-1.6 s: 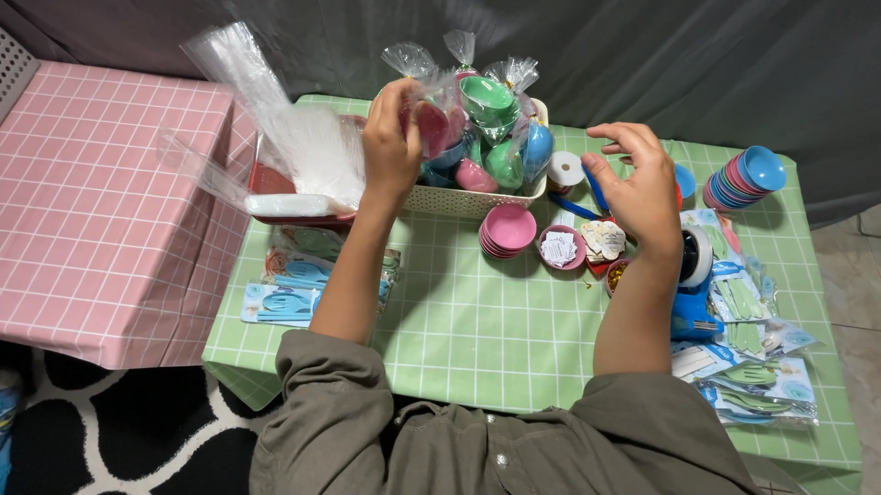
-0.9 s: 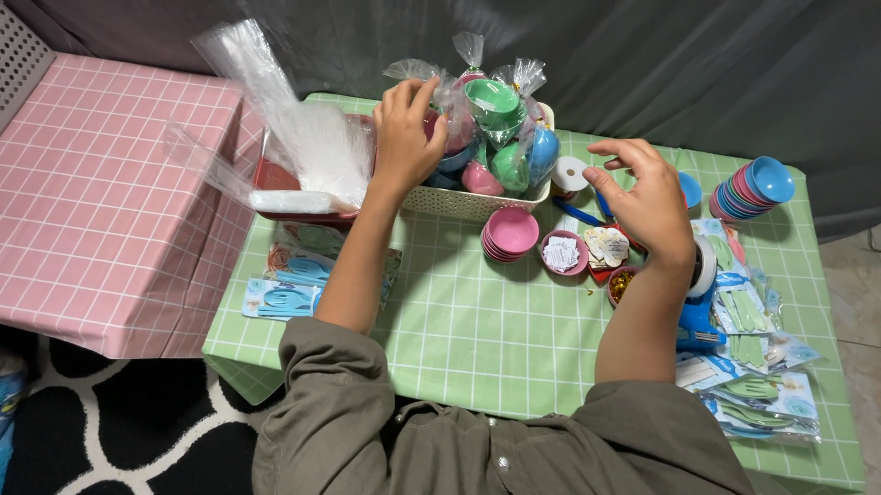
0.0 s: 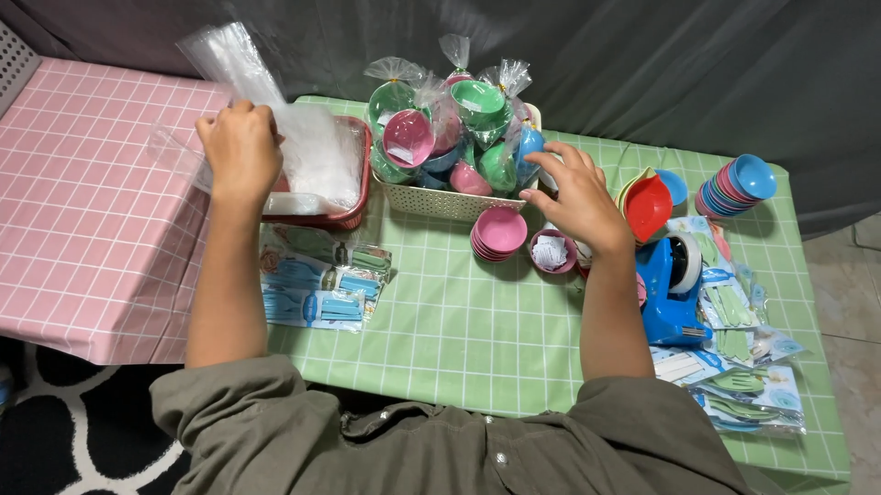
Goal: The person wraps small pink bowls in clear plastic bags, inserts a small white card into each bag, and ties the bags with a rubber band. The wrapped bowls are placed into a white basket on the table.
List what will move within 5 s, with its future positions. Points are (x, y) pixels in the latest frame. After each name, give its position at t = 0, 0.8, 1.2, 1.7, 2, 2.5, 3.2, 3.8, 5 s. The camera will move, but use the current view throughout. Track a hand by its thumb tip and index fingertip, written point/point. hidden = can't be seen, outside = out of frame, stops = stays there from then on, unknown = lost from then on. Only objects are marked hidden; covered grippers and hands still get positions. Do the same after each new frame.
clear plastic bag: (207, 158) (482, 289) (494, 315) (474, 312) (471, 315) (459, 315) (465, 312) (475, 314) (463, 302)
small pink bowl: (501, 228) (501, 228) (501, 228) (501, 228) (501, 228) (508, 226) (511, 235) (494, 232) (476, 244)
left hand: (274, 141)/(267, 135) (468, 251)/(470, 252) (469, 277)/(463, 277) (472, 271)/(468, 269) (470, 270)/(466, 270) (466, 270)/(466, 272) (468, 273)/(468, 277) (469, 276)/(472, 279) (459, 252)/(454, 207)
right hand: (527, 196)/(524, 161) (478, 252)/(472, 233) (503, 265)/(496, 250) (491, 265)/(495, 264) (520, 232)/(530, 233) (530, 232)/(534, 221) (538, 242)/(541, 241) (519, 242)/(523, 244) (490, 255)/(494, 224)

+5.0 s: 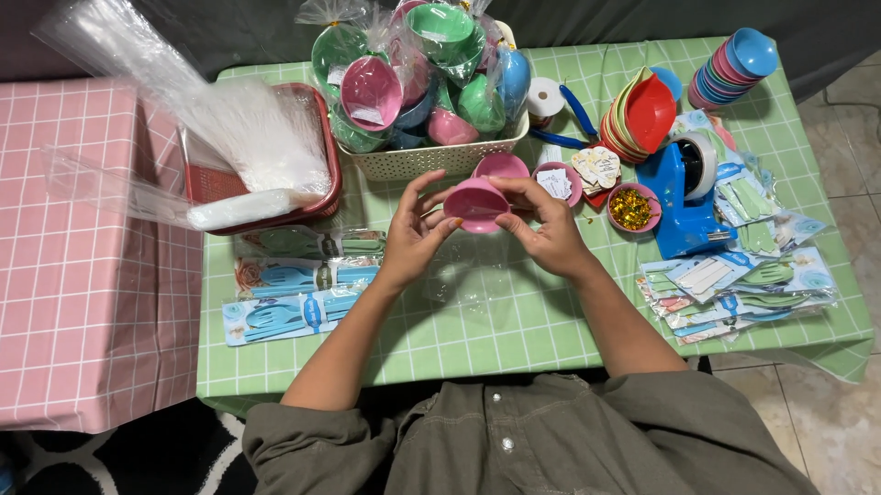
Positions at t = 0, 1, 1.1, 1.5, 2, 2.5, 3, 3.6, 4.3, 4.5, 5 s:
clear plastic bag: (475, 272) (492, 282) (491, 282) (493, 281) (494, 282) (476, 271) (468, 258) (467, 262) (465, 253) (467, 255) (454, 261)
small pink bowl: (476, 206) (493, 234) (492, 234) (492, 232) (492, 238) (484, 224) (469, 241) (466, 258) (466, 255) (467, 258) (453, 267)
small white card: hidden hidden hidden (545, 177) (495, 217) (482, 221) (468, 234) (463, 253) (459, 250) (461, 252) (448, 268)
left hand: (457, 218)/(439, 169) (480, 246)/(484, 198) (480, 244)/(484, 197) (483, 246)/(486, 198) (485, 247)/(489, 200) (465, 224)/(475, 188) (453, 214)/(465, 207) (457, 214)/(465, 209) (463, 217)/(471, 202) (463, 219)/(470, 207) (456, 216)/(466, 214)
right hand: (494, 215)/(491, 178) (555, 189)/(560, 181) (555, 185)/(559, 180) (551, 168)/(548, 172) (501, 204)/(492, 210) (500, 234)/(486, 191) (486, 244)/(480, 220) (471, 241)/(470, 243) (475, 236)/(485, 238) (474, 233)/(482, 235) (485, 236)/(493, 219)

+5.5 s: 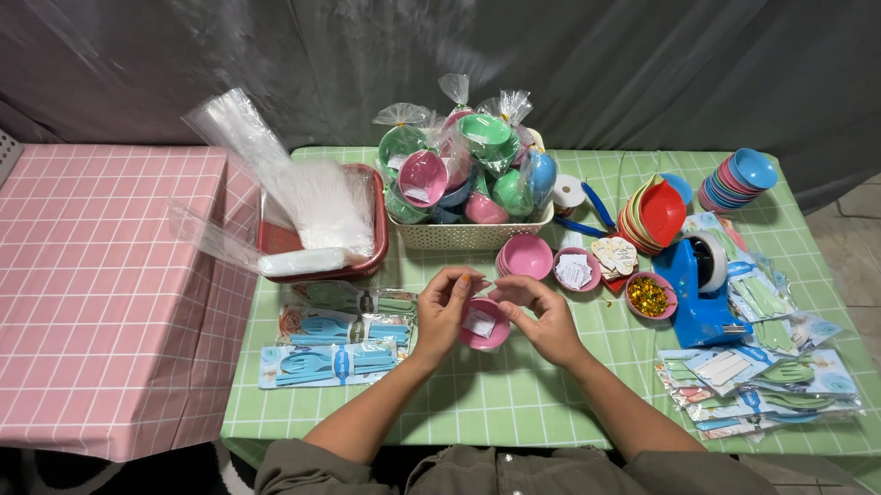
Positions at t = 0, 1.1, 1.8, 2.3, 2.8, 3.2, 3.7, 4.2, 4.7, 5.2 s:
clear plastic bag: (482, 315) (513, 316) (514, 312) (513, 312) (523, 307) (528, 303) (526, 309) (527, 301) (523, 309) (520, 325)
small pink bowl: (482, 325) (517, 326) (520, 321) (518, 322) (525, 316) (528, 312) (527, 321) (530, 315) (525, 322) (524, 336)
small white card: (479, 323) (518, 328) (521, 324) (520, 324) (527, 319) (529, 316) (526, 325) (536, 322) (530, 327) (527, 341)
left hand: (466, 274)/(479, 276) (484, 294)/(482, 283) unknown
right hand: (497, 306)/(495, 280) (521, 278)/(506, 292) (525, 273)/(511, 289) (525, 274)/(511, 288) (535, 266)/(520, 281) (546, 265)/(526, 276) (544, 269)/(527, 277) (538, 275)/(528, 282) (527, 280)/(524, 287) (515, 292)/(520, 303)

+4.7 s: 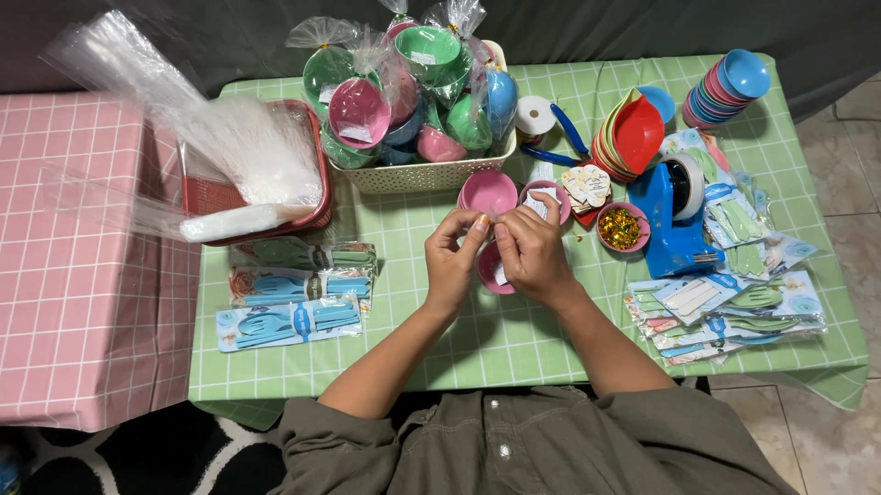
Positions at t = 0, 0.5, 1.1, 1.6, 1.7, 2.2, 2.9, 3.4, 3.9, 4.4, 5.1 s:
clear plastic bag: (491, 256) (489, 273) (497, 261) (496, 249) (492, 267) (508, 269) (503, 263) (497, 255) stops
left hand: (484, 218)/(488, 219) (483, 221)/(482, 217) (488, 225)/(487, 228) (487, 228)/(482, 217) (490, 231)/(483, 216) (504, 248)/(517, 235) (503, 244)/(513, 238) (486, 228)/(500, 226) (472, 225)/(491, 225) (478, 227)/(493, 225) (479, 232)/(491, 230)
right hand: (494, 224)/(492, 231) (482, 238)/(489, 249) (495, 225)/(493, 239) (480, 246)/(484, 244) (481, 243)/(483, 246) (507, 226)/(481, 221) (632, 206)/(630, 200) (643, 220)/(643, 219) (643, 217)/(642, 220) (645, 225)/(643, 223) (636, 222)/(630, 217)

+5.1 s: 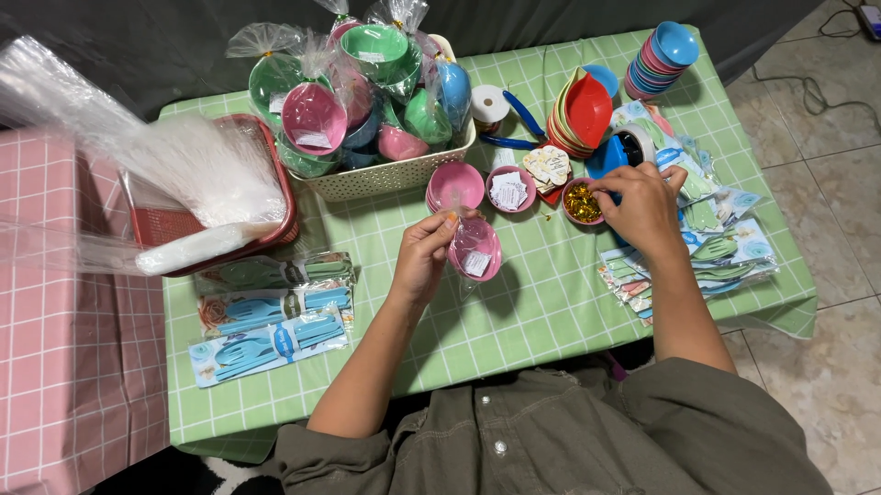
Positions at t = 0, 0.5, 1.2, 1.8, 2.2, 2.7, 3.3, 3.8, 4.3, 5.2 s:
clear plastic bag: (472, 245) (471, 254) (463, 238) (457, 257) (459, 247) (461, 246) (452, 252) (448, 274) (450, 254) (465, 244)
small pink bowl: (474, 249) (473, 258) (465, 261) (457, 263) (461, 252) (463, 251) (453, 259) (449, 280) (449, 258) (463, 248)
small white card: (476, 263) (475, 266) (467, 272) (461, 276) (466, 260) (471, 258) (460, 266) (455, 287) (458, 276) (464, 256)
gold twist tie: (589, 190) (598, 188) (464, 221) (460, 225) (453, 221) (451, 223) (452, 229) (453, 252) (458, 229) (461, 223)
left hand: (452, 223)/(463, 219) (469, 232)/(478, 224) (460, 238)/(471, 234) (451, 230)/(461, 230) (446, 221)/(451, 213) (451, 224)/(444, 211) (446, 227)/(435, 202) (461, 252)/(441, 190) (455, 233)/(429, 185) (454, 226)/(456, 223)
right hand: (599, 193)/(592, 190) (606, 191)/(600, 186) (473, 228)/(468, 224) (461, 222)/(460, 223) (456, 217)/(460, 219) (452, 220)/(453, 221) (456, 230)/(450, 229) (449, 256)/(445, 239) (450, 231)/(459, 223) (459, 224)/(466, 223)

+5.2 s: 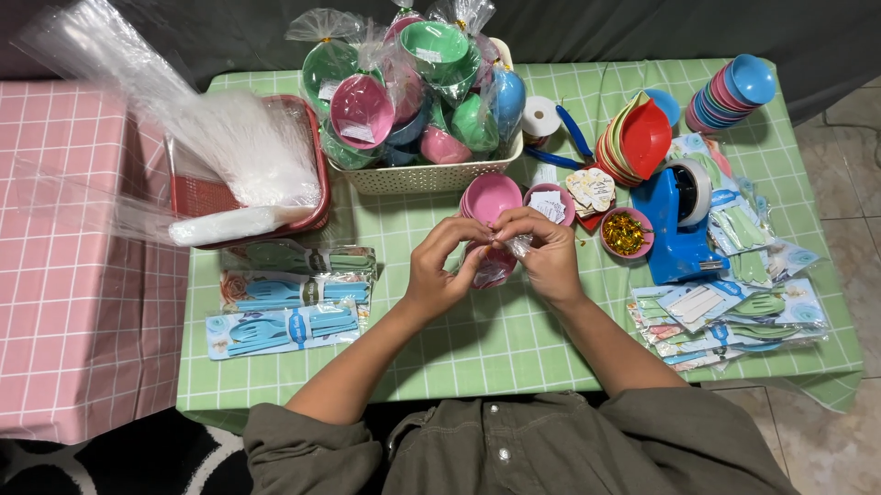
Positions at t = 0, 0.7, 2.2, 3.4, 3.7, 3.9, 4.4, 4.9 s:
small pink bowl: (491, 267) (494, 285) (480, 266) (478, 275) (480, 269) (478, 269) (487, 267) (484, 274)
small white card: (491, 275) (501, 291) (480, 278) (477, 286) (479, 277) (480, 277) (484, 280) (483, 285)
left hand: (486, 244)/(489, 240) (480, 250)/(479, 252) (488, 248)/(491, 230) (478, 237)/(478, 246) (472, 232)/(473, 216) (470, 226)/(474, 214) (467, 231)/(466, 235) (465, 238)/(474, 251)
right hand: (490, 240)/(498, 240) (488, 262)/(491, 264) (494, 228)/(496, 220) (493, 229)/(495, 213) (483, 241)/(495, 204) (480, 245)/(484, 215) (488, 233)/(501, 205) (483, 239)/(493, 206)

